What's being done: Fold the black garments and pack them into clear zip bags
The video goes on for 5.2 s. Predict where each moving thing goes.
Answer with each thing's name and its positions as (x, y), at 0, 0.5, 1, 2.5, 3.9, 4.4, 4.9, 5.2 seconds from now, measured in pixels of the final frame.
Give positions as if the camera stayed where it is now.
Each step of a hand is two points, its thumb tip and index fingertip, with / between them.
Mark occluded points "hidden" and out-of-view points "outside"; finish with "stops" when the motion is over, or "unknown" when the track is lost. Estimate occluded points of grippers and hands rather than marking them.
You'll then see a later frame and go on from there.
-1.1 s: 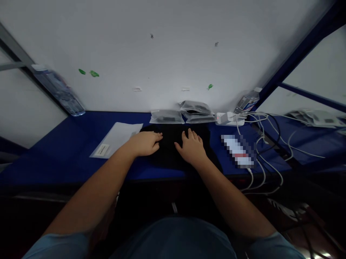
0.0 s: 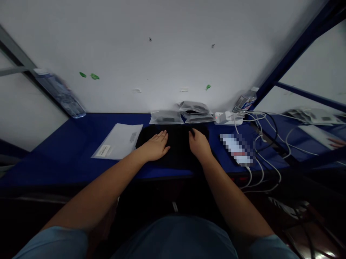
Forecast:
left hand: (169, 147)/(168, 136) (168, 147)/(166, 134) (169, 147)/(167, 134) (154, 132)/(155, 128) (153, 155)/(157, 154) (160, 136)/(159, 135) (170, 138)/(169, 137) (158, 128)/(158, 130)
right hand: (190, 132)/(187, 130) (208, 136)/(209, 123) (189, 144)/(189, 134) (178, 151)/(176, 137) (211, 158)/(206, 155) (193, 135)/(190, 130) (188, 135)/(186, 133) (188, 127)/(185, 126)

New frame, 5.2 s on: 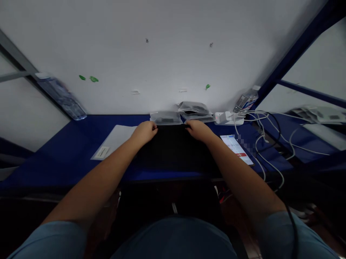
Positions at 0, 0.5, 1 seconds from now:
left hand: (157, 129)/(157, 131) (169, 134)/(168, 129) (175, 151)/(175, 138)
right hand: (187, 128)/(184, 127) (179, 138)/(179, 130) (181, 142)/(187, 135)

